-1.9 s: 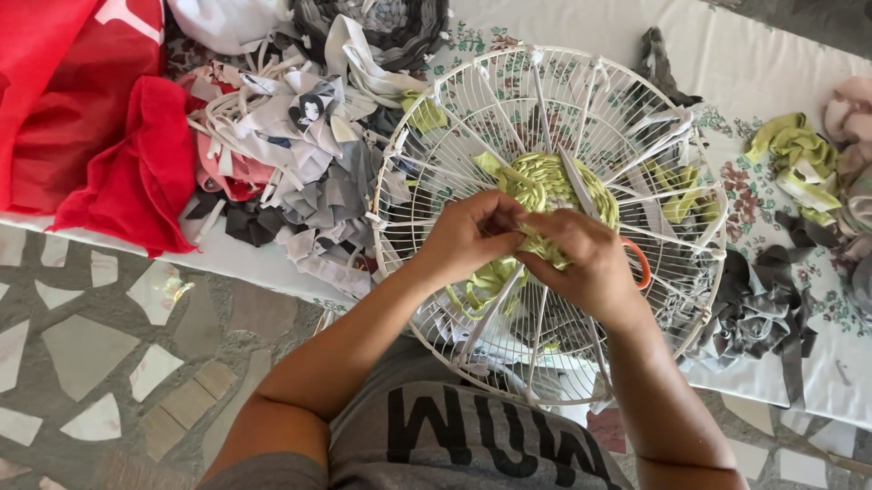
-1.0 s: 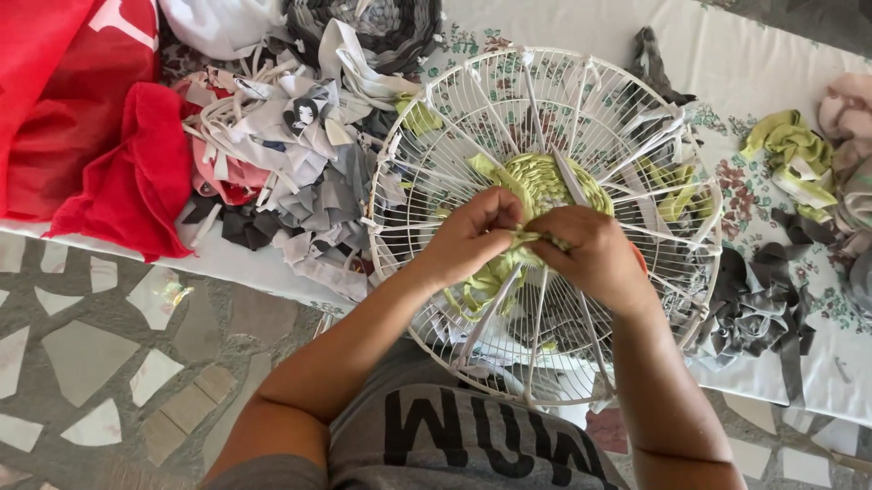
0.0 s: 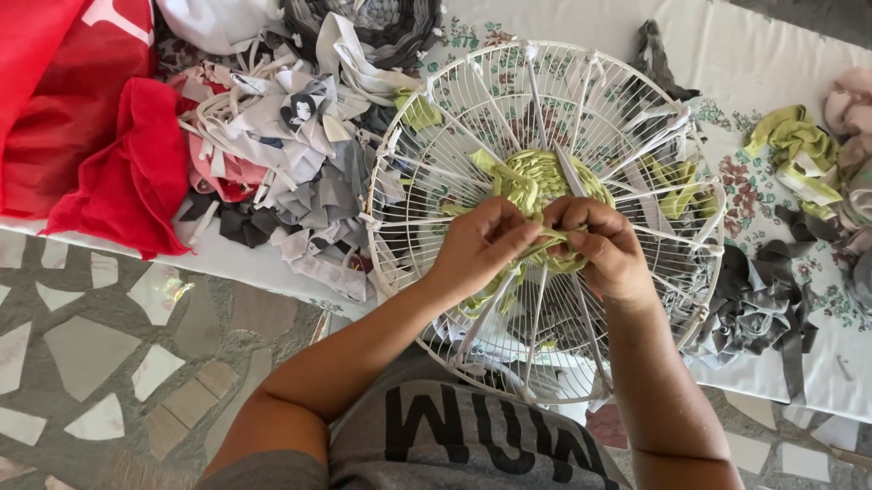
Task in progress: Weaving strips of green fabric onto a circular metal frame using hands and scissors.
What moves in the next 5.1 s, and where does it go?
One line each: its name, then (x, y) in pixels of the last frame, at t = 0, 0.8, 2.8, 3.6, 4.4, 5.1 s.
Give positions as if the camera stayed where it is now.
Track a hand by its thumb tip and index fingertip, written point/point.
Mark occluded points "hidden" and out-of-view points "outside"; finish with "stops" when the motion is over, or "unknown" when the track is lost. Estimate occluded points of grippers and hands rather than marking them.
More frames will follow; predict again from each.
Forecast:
green fabric strip: (537, 242) (527, 245) (524, 250) (513, 238) (521, 236) (515, 229)
left hand: (530, 234)/(524, 235) (519, 224)/(515, 245) (510, 246)/(506, 250) (501, 179)/(499, 180) (524, 182)/(521, 182) (522, 176)/(519, 173)
right hand: (570, 235)/(574, 237) (530, 265)/(538, 223) (536, 258)/(536, 229) (519, 212)/(531, 184) (544, 204)/(553, 199) (529, 212)/(531, 209)

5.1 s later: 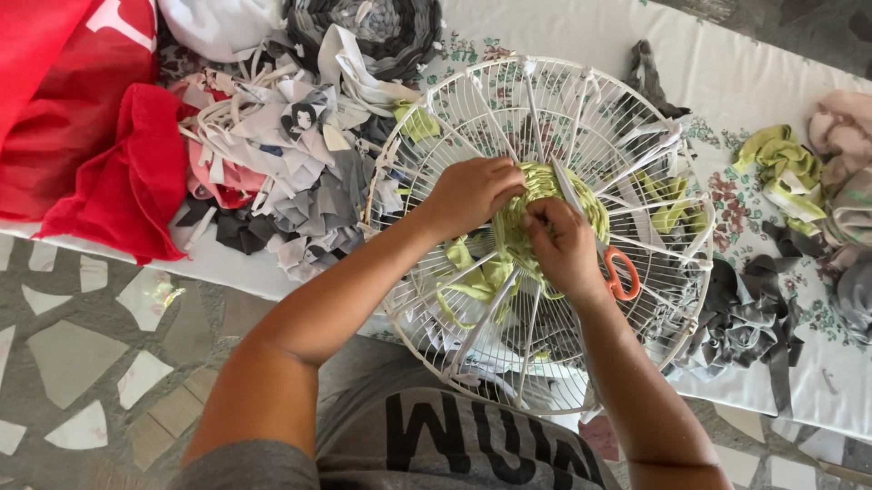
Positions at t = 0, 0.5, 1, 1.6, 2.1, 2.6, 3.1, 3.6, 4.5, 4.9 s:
green fabric strip: (511, 238) (515, 239) (513, 237) (519, 238) (517, 237) (508, 249) (491, 266) (480, 266) (518, 267) (528, 296)
left hand: (519, 187)/(516, 184) (528, 197)/(526, 195) (527, 196)/(524, 188) (516, 208)/(508, 187) (503, 187)/(498, 185) (491, 207)/(488, 204) (473, 226)/(468, 233) (460, 195)/(471, 209) (470, 279)/(475, 280) (502, 307)/(505, 268)
right hand: (525, 221)/(527, 218) (534, 210)/(539, 207) (527, 215)/(531, 213) (536, 212)/(533, 211) (528, 235)/(536, 245) (528, 252)/(539, 245) (498, 269)/(504, 259) (512, 305)/(508, 298) (563, 263)/(565, 240) (554, 310)/(543, 309)

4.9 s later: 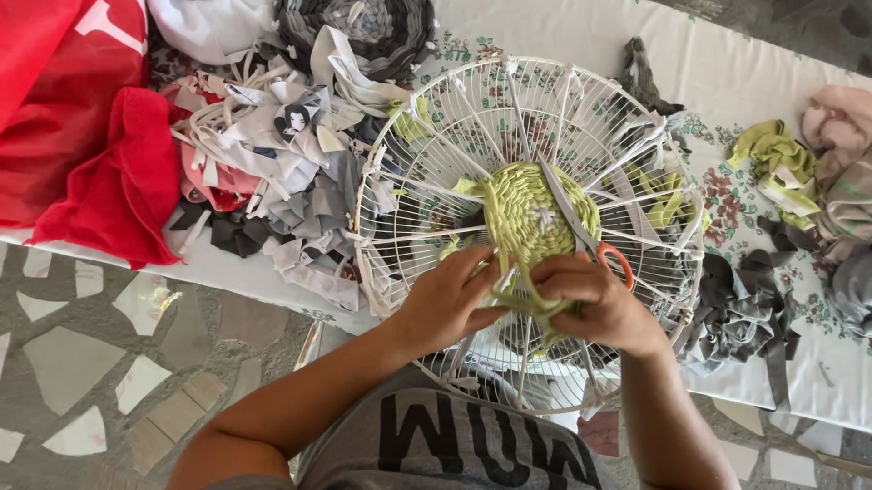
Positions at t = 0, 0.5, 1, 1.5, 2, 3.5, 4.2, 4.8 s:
green fabric strip: (525, 293) (459, 272) (432, 255) (424, 207) (411, 246) (435, 249) (452, 256) (467, 337)
left hand: (500, 304)/(501, 265) (465, 307)/(477, 232) (424, 263)/(432, 259) (441, 213)/(421, 223) (443, 234)/(451, 238) (457, 219)/(451, 227) (456, 227)/(467, 217) (480, 253)/(454, 255)
right hand: (551, 305)/(540, 305) (449, 294)/(437, 254) (469, 309)/(442, 299) (448, 275)/(444, 253) (448, 267)/(446, 226) (443, 268)/(460, 252) (461, 268)/(452, 248) (479, 341)/(468, 349)

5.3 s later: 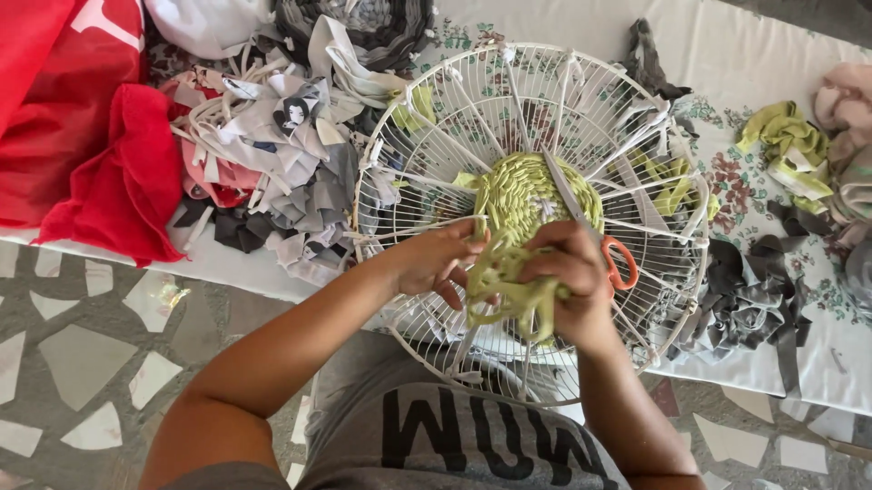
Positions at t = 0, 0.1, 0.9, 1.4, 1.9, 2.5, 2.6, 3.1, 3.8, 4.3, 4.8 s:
green fabric strip: (515, 283) (482, 278) (481, 263) (487, 309) (513, 310) (637, 308) (667, 322) (577, 273) (541, 328) (549, 340) (553, 338)
orange-handled scissors: (585, 229) (585, 229) (585, 229) (585, 229) (585, 229) (585, 229) (585, 229) (585, 229) (576, 240) (587, 210) (545, 193)
left hand: (480, 247)/(491, 234) (480, 237)/(491, 229) (478, 280)/(475, 290) (480, 279)/(493, 260) (490, 259)/(495, 264) (493, 279)/(502, 263) (489, 281)/(491, 269) (555, 270)/(557, 266) (537, 302)/(546, 302) (539, 318)/(533, 326) (550, 309)/(569, 294)
right hand: (524, 276)/(520, 275) (507, 285)/(487, 268) (484, 329)/(486, 263) (495, 307)/(490, 295) (546, 306)/(524, 289) (693, 275)/(683, 264) (708, 276)/(710, 275) (555, 283)/(585, 231) (587, 290)/(590, 246) (563, 250)/(585, 184) (558, 344)/(552, 297)

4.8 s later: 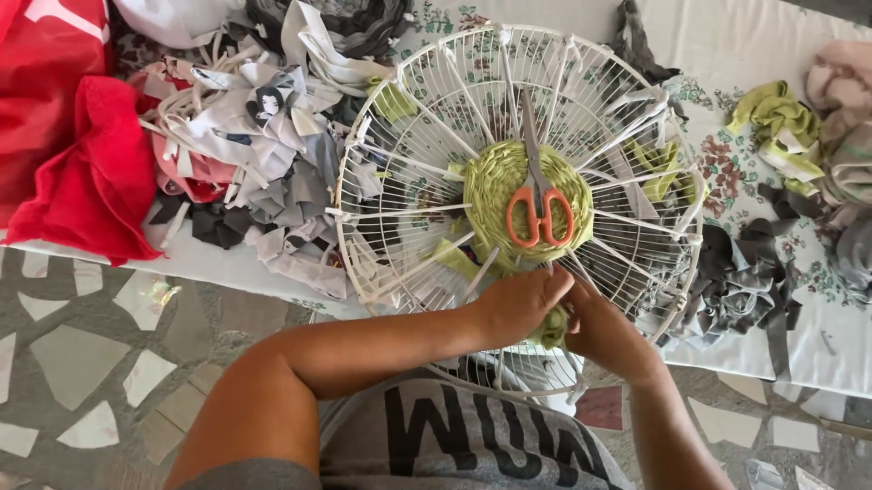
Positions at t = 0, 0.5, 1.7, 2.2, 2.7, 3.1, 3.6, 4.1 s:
green fabric strip: (550, 325) (547, 325) (591, 298) (557, 294) (577, 282) (676, 282) (602, 289) (625, 272)
left hand: (547, 296)/(567, 281) (544, 319)/(567, 312) (531, 273)/(525, 276) (537, 272)/(528, 284) (540, 276)/(549, 263) (538, 274)/(542, 272) (543, 275)/(542, 271) (546, 267)/(545, 261)
right hand: (555, 331)/(549, 284) (538, 323)/(540, 292) (608, 291)/(603, 267) (543, 315)/(559, 275) (586, 278)/(581, 274) (688, 235)/(696, 233) (573, 298)/(561, 277) (622, 264)/(610, 250)

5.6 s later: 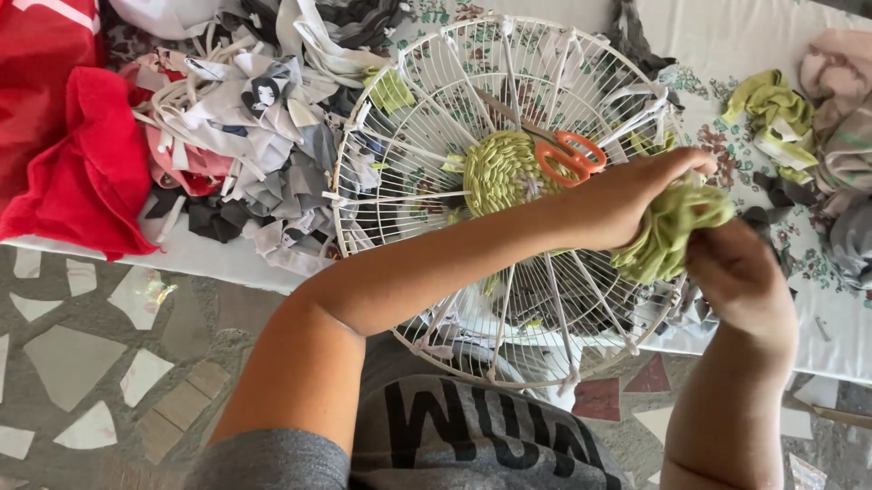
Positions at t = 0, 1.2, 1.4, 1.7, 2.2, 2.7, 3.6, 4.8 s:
green fabric strip: (670, 229) (595, 302) (595, 293) (602, 285) (611, 269) (659, 176) (659, 158) (656, 185)
orange-handled scissors: (548, 140) (548, 140) (548, 140) (548, 140) (548, 140) (548, 140) (548, 140) (511, 186)
left hand: (683, 192)/(702, 187) (574, 280)/(571, 283) (581, 274)/(574, 278) (604, 269)/(607, 262) (576, 285)/(589, 279) (521, 237)/(525, 235) (557, 225)/(569, 218) (513, 243)/(537, 230)
right hand: (671, 265)/(649, 245) (613, 276)/(588, 242) (614, 264)/(591, 252) (612, 285)/(591, 226) (631, 271)/(613, 251) (690, 150)/(680, 149) (682, 172)/(696, 168) (669, 199)/(686, 192)

